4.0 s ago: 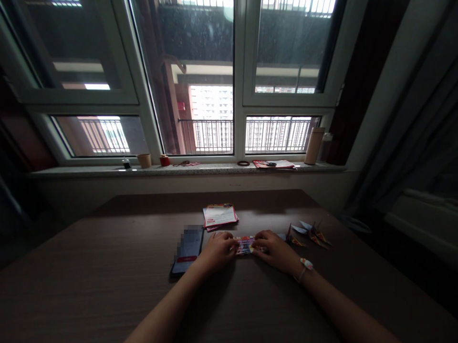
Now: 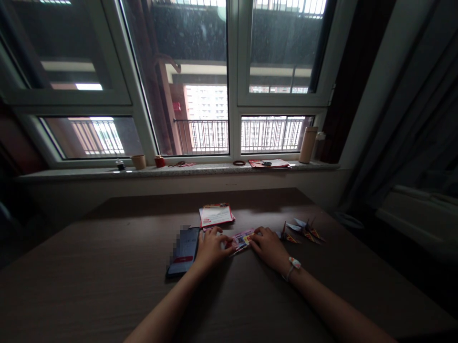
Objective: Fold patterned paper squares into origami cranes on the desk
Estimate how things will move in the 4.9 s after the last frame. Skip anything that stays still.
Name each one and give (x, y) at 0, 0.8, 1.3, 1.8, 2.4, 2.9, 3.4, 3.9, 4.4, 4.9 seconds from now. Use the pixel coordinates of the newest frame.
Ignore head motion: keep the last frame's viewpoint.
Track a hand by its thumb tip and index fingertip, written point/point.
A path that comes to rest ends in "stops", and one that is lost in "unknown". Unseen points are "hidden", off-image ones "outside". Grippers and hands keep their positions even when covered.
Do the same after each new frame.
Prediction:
left hand: (235, 247)/(232, 241) (237, 244)/(234, 244) (240, 245)/(238, 241) (243, 250)/(238, 240) (243, 251)/(237, 240) (243, 251)/(237, 240) (243, 246)/(239, 245) (245, 250)/(246, 239) (241, 246)/(245, 239) (241, 246)/(244, 238)
right hand: (251, 241)/(249, 240) (251, 242)/(250, 239) (250, 242)/(251, 239) (246, 247)/(251, 238) (262, 240)/(253, 234) (268, 240)/(253, 233) (252, 240)/(250, 240) (251, 234)/(249, 235) (253, 243)/(248, 237) (251, 244)/(248, 240)

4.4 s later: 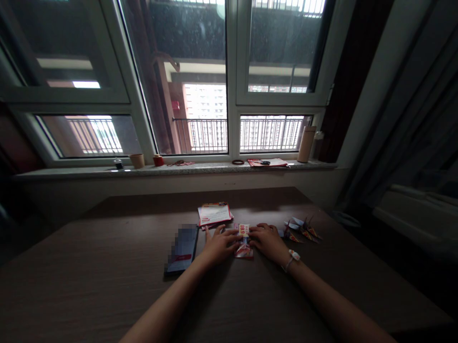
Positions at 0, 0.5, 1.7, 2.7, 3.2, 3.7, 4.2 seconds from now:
left hand: (239, 244)/(243, 238) (240, 244)/(243, 237) (243, 253)/(242, 239) stops
right hand: (251, 242)/(246, 236) (249, 242)/(246, 239) (253, 247)/(251, 246) (248, 234)/(247, 236) (246, 227)/(245, 229) stops

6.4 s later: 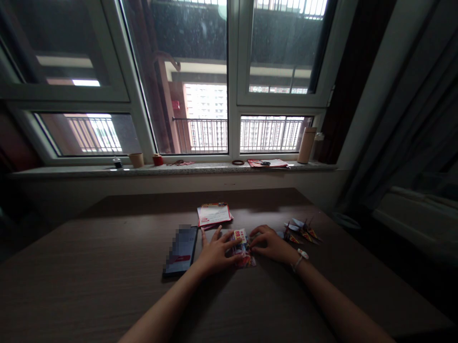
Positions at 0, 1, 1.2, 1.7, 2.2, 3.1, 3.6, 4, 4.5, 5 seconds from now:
right hand: (251, 251)/(250, 249) (246, 233)/(246, 235) (246, 230)/(245, 232) (246, 229)/(245, 231) (245, 226)/(245, 228) (245, 229)/(245, 231) (247, 238)/(247, 238) (248, 241)/(247, 240) (249, 246)/(248, 244) (250, 254)/(250, 253)

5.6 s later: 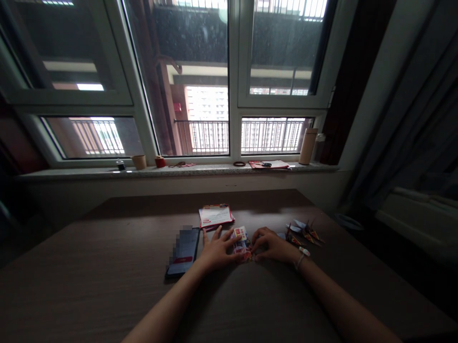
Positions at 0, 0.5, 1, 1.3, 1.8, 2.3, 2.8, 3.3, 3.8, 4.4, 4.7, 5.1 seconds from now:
left hand: (244, 256)/(242, 237) (248, 264)/(246, 243) (248, 265)/(246, 243) (248, 266)/(246, 243) (248, 265)/(246, 243) (248, 264)/(246, 243) (247, 264)/(245, 243) (249, 265)/(246, 242) (248, 264)/(245, 242) (246, 258)/(244, 239) stops
right hand: (253, 261)/(251, 253) (253, 247)/(253, 248) (250, 238)/(250, 238) (249, 232)/(249, 233) (250, 236)/(249, 237) (248, 233)/(247, 234) (247, 228)/(246, 230) (248, 231)/(246, 232) (250, 239)/(248, 240) (251, 242)/(249, 243) (251, 246)/(250, 245) (254, 257)/(249, 250)

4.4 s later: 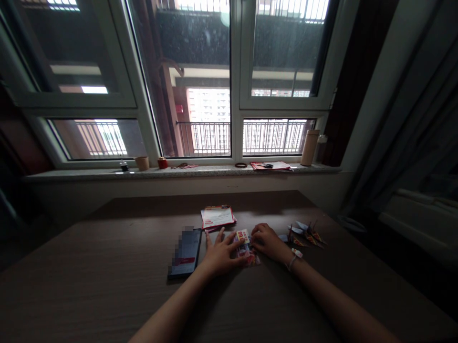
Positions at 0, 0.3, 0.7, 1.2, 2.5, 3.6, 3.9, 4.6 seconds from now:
left hand: (248, 259)/(245, 241) (248, 258)/(244, 239) (246, 258)/(244, 239) (245, 257)/(243, 239) (239, 250)/(237, 233) (242, 264)/(242, 246) (244, 273)/(244, 246) (245, 259)/(244, 250)
right hand: (253, 243)/(251, 244) (253, 247)/(251, 246) (256, 258)/(251, 251) (256, 263)/(250, 251) (252, 246)/(253, 249) (253, 254)/(247, 248) (254, 256)/(247, 248) (255, 262)/(250, 253)

